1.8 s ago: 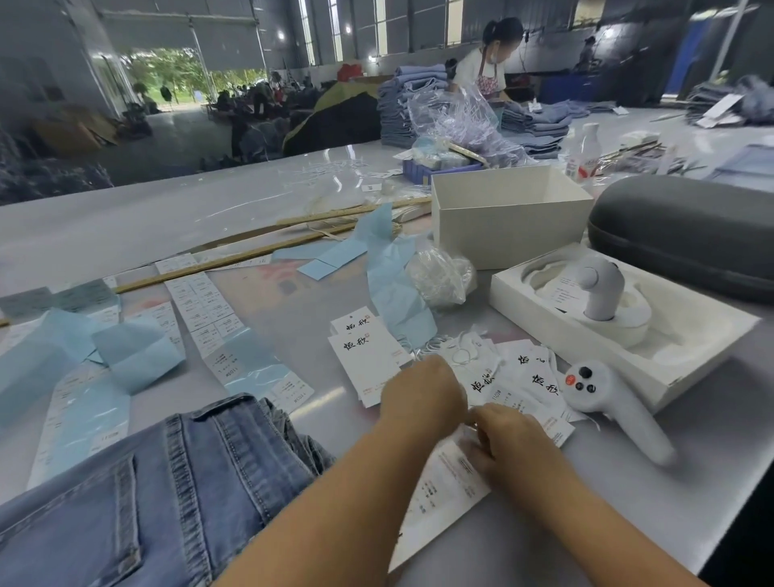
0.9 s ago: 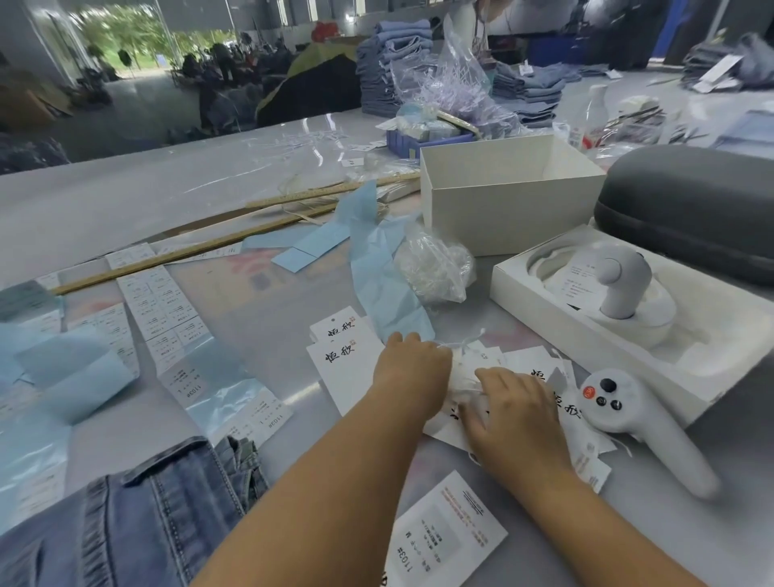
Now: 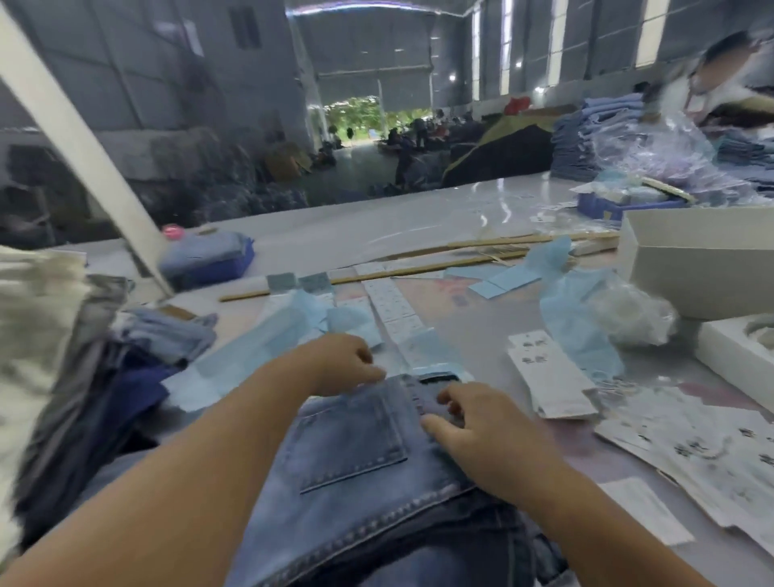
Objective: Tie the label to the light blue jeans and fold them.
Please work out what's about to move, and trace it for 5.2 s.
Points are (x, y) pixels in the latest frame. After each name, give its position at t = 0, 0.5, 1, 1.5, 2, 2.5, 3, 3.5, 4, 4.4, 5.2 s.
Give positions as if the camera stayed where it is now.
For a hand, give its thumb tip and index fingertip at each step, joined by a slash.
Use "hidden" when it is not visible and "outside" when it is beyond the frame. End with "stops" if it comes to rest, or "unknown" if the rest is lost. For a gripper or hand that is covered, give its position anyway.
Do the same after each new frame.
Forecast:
light blue jeans: (351, 472) (343, 474) (338, 457) (344, 466) (290, 437) (143, 364) (61, 405) (36, 450) outside (66, 436) (358, 471)
left hand: (384, 375)/(369, 366) (343, 442)/(294, 435) (238, 361)/(228, 415) (320, 441)/(284, 422) (204, 415)/(205, 390) outside outside outside outside outside (357, 447)/(319, 418)
right hand: (423, 412)/(439, 414) (400, 451)/(421, 434) (421, 451)/(464, 410) (357, 455)/(433, 379) (295, 419)/(327, 313) (16, 388)/(78, 216) outside outside outside (26, 374)/(75, 320) (369, 431)/(426, 416)

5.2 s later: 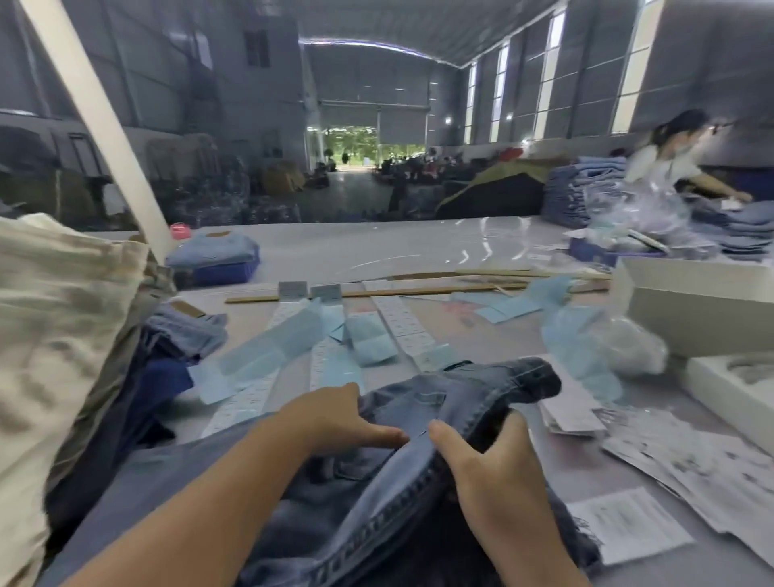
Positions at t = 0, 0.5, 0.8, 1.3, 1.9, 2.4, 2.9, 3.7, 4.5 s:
light blue jeans: (369, 478) (394, 484) (354, 489) (443, 474) (401, 400) (325, 395) (34, 379) outside outside
left hand: (407, 438)/(360, 413) (363, 443)/(355, 396) (518, 525)/(491, 440) (436, 403)/(442, 399) (386, 380)/(397, 350) (309, 396)/(341, 321) (80, 436)/(143, 388) outside outside
right hand: (433, 419)/(474, 413) (494, 420)/(530, 412) (492, 440)/(538, 416) (514, 416)/(554, 356) (460, 335)/(480, 314) (316, 341)/(318, 312) (193, 266)/(159, 261) (84, 353)/(114, 336) (53, 302)/(118, 268)

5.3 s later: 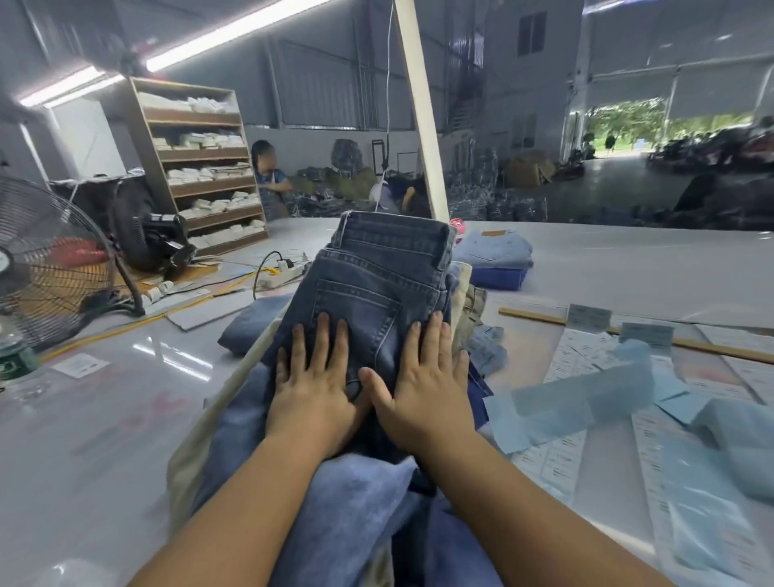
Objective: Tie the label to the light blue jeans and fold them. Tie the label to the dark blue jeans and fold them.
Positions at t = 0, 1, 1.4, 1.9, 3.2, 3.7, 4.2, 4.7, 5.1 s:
dark blue jeans: (457, 551) (457, 551) outside outside (510, 515) stops
left hand: (364, 374)/(331, 317) outside/(680, 482) outside outside unknown
right hand: (365, 363)/(416, 316) outside unknown

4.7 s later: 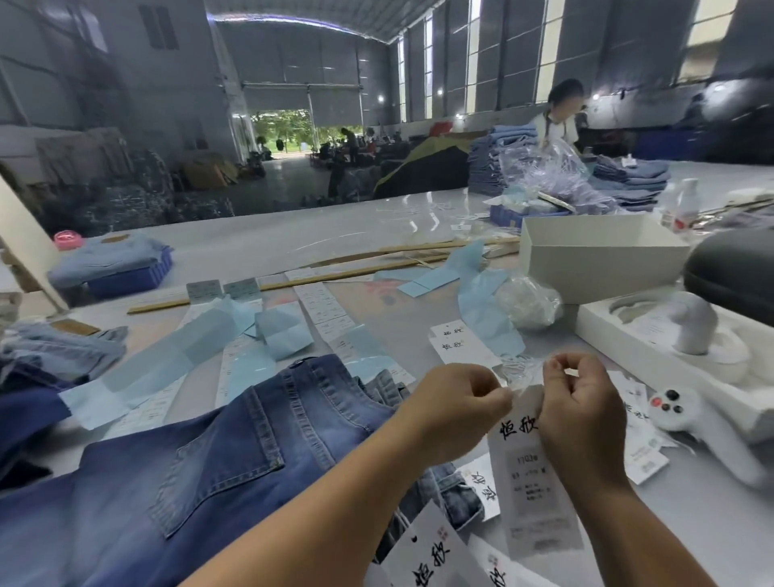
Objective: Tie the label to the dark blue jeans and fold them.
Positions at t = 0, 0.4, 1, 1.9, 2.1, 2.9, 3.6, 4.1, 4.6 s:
dark blue jeans: (212, 478) (212, 478) (212, 478) (212, 478) (212, 478) (305, 461) (250, 454) (213, 486) (215, 491)
white hang tag with string: (530, 474) (560, 440) (577, 402) (580, 440) (581, 441) (568, 440) stops
left hand: (507, 391)/(494, 416) (494, 387)/(495, 401) (545, 364)/(545, 372) (557, 390)/(562, 395) (518, 350)/(527, 352) (361, 355)/(347, 356) (251, 365)/(253, 351) (226, 395)/(223, 372) (228, 390)/(195, 353)
right hand: (555, 356)/(546, 367) (646, 380)/(636, 377) (639, 390)/(640, 397) (560, 342)/(559, 341) (564, 341)/(562, 337) (437, 386)/(439, 409) (341, 421)/(356, 378) (285, 440)/(321, 372) (325, 478)/(307, 428)

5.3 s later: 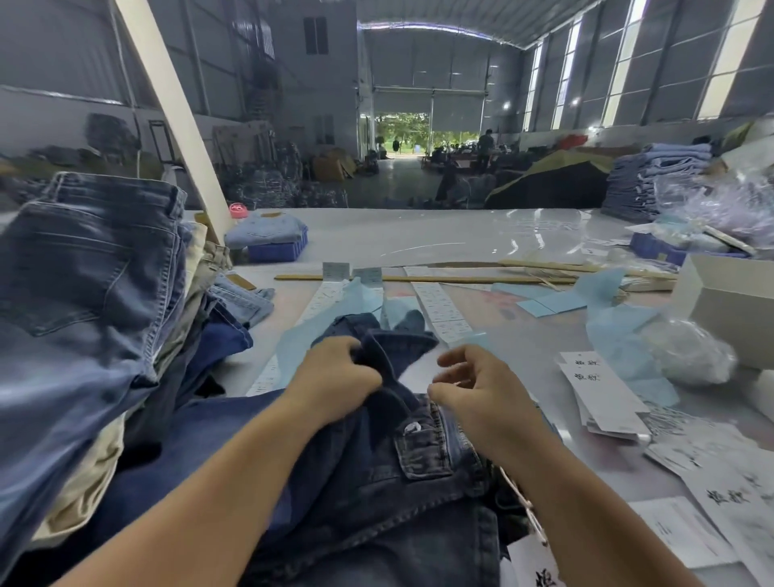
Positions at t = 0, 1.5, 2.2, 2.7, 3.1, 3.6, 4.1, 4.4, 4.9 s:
dark blue jeans: (333, 430) (359, 393) (277, 395) (302, 408) (289, 402) (293, 360) (394, 351) (391, 404) (396, 315)
left hand: (369, 384)/(373, 377) (333, 347)/(330, 357) (260, 337)/(264, 325) (316, 399)/(313, 388) (297, 383)/(298, 374) (296, 342)/(277, 328) (432, 420)/(413, 345) (465, 428)/(439, 373) (365, 308)/(350, 325)
right hand: (425, 385)/(433, 368) (437, 362)/(435, 342) (395, 397)/(393, 386) (345, 341)/(338, 315) (323, 513)/(341, 461) (337, 396)/(325, 392) (474, 349)/(466, 344) (441, 372)/(462, 356) (438, 322)/(446, 280)

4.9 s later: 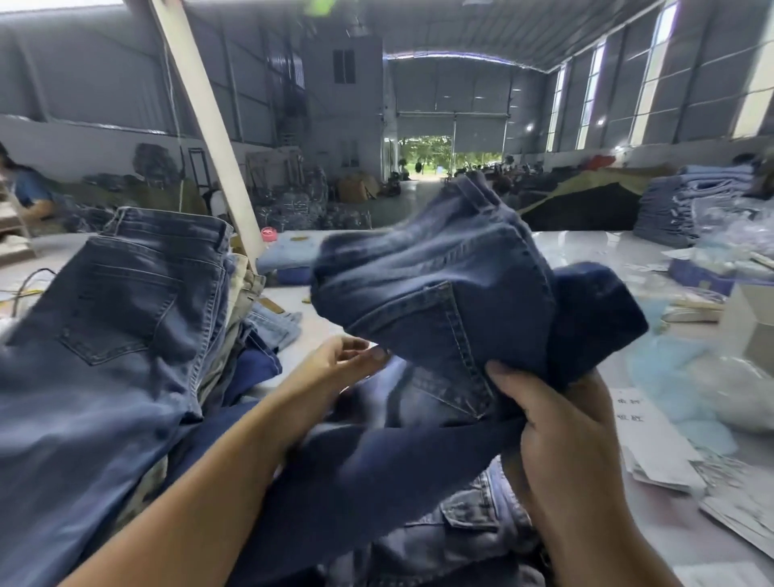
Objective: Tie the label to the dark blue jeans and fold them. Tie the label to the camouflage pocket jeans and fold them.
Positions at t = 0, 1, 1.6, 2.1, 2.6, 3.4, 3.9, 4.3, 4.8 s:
dark blue jeans: (435, 357) (131, 283) (82, 326) (105, 321) (115, 316) (99, 325) (106, 318) (104, 337) (94, 351)
left hand: (404, 349)/(387, 363) (109, 263)/(120, 225) (69, 335)/(41, 329) (75, 305)/(21, 296) (126, 313)/(93, 277) (117, 304)/(84, 275) (117, 307)/(89, 276) (121, 305)/(90, 302) (344, 370)/(325, 337)
right hand: (484, 371)/(490, 326) (269, 228)/(254, 198) (119, 318)/(185, 275) (135, 294)/(145, 247) (137, 314)/(154, 266) (95, 359)/(126, 316) (100, 363)/(125, 319) (134, 377)/(150, 345) (384, 452)/(388, 441)

